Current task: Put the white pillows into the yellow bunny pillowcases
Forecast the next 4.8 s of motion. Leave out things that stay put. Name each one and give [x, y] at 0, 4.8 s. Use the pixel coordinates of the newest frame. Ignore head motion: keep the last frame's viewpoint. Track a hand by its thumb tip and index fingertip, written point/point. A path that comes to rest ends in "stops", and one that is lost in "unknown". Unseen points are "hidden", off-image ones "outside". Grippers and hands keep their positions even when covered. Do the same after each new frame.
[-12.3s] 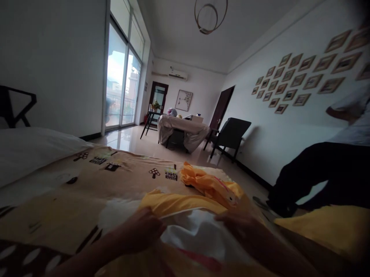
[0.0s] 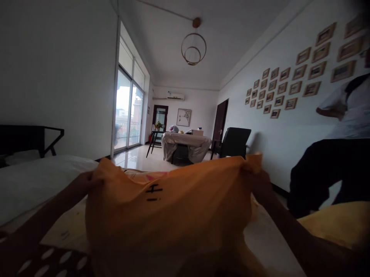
yellow bunny pillowcase: [173, 212] [178, 260]
left hand: [108, 177]/[108, 178] [116, 226]/[116, 227]
right hand: [237, 168]/[238, 169] [252, 267]/[248, 274]

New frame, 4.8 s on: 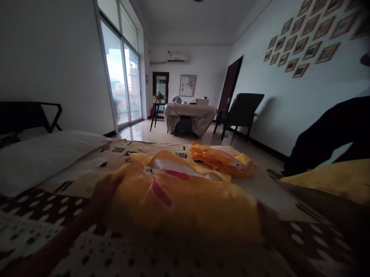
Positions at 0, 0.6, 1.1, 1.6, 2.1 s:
yellow bunny pillowcase: [182, 204] [178, 216] [170, 204] [158, 199] [156, 198]
white pillow: [176, 169] [177, 180] [189, 183] [179, 180] [179, 180]
right hand: [244, 207]/[240, 212] [240, 194]/[233, 186] [161, 188]/[164, 195] [139, 181]/[140, 182] [136, 189]/[136, 195]

